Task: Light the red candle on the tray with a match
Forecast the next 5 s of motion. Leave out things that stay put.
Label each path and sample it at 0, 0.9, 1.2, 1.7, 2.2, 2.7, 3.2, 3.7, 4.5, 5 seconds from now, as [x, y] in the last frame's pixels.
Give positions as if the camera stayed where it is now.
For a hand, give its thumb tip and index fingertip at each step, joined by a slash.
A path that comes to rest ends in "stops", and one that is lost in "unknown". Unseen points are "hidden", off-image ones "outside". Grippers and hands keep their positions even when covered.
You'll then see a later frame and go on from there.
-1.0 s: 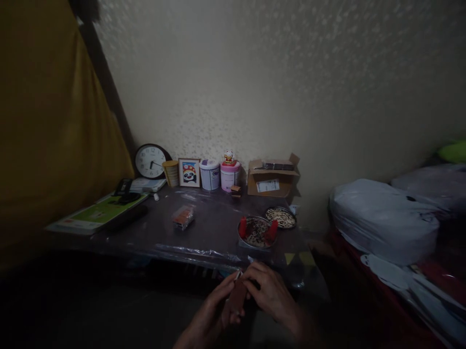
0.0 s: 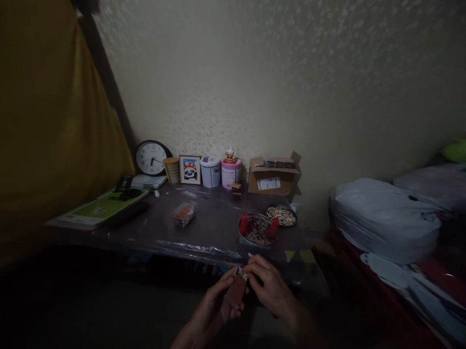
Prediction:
small brown matchbox: [237, 289] [236, 285] [234, 278] [230, 275] [230, 276] [232, 270] [233, 269] [234, 269] [229, 262] [225, 260]
wooden matchstick: hidden [251, 260] [246, 259] hidden hidden hidden hidden [240, 259] [238, 257] [235, 265]
left hand: [232, 278]/[240, 268] [230, 276]/[234, 260] [225, 273]/[230, 257] [222, 269]/[227, 253] [223, 268]/[230, 264] [230, 280]/[232, 262] [223, 271]/[228, 261] [225, 275]/[229, 262] [220, 268]/[223, 261] [217, 265]/[219, 261]
right hand: [249, 273]/[241, 276] [254, 258]/[255, 260] [249, 263]/[247, 261] [236, 287]/[236, 259] [236, 282]/[234, 265] [239, 274]/[237, 262] [248, 263]/[244, 260] [246, 265]/[244, 261] [245, 260]/[241, 260] [243, 271]/[235, 266]

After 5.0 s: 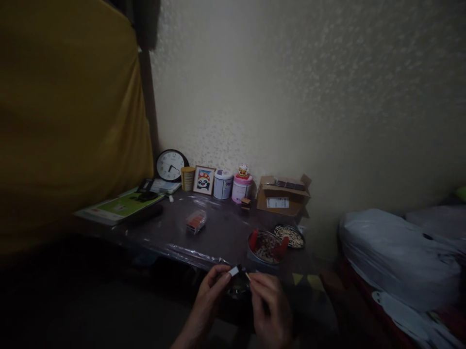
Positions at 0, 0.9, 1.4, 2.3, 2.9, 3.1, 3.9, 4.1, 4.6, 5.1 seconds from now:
small brown matchbox: [236, 271] [234, 270] [230, 268] [230, 268] [227, 264] stops
wooden matchstick: [248, 276] [245, 277] [265, 255] [270, 253] [267, 248] [266, 241] [261, 230] stops
left hand: [228, 275]/[229, 271] [226, 275]/[228, 272] [224, 271]/[226, 270] [223, 271]/[225, 271] [220, 267]/[223, 266] stops
right hand: [254, 283]/[248, 277] [252, 283]/[246, 276] [272, 261]/[270, 262] [276, 258]/[274, 259] [272, 252]/[273, 252] [270, 245]/[271, 245] [266, 233]/[266, 233] stops

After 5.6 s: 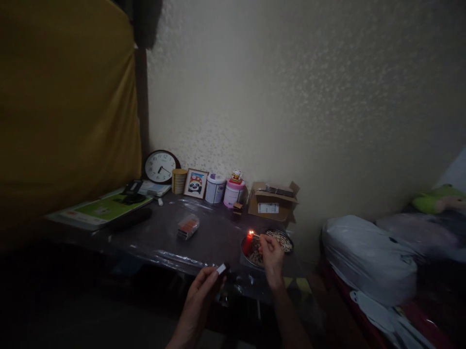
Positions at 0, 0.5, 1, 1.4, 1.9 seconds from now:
wooden matchstick: [256, 235] [312, 243] [306, 261] [303, 257] hidden
right hand: [262, 237]/[261, 238] [314, 243]/[306, 247] [314, 259]/[313, 262] [305, 257]/[306, 259] unknown

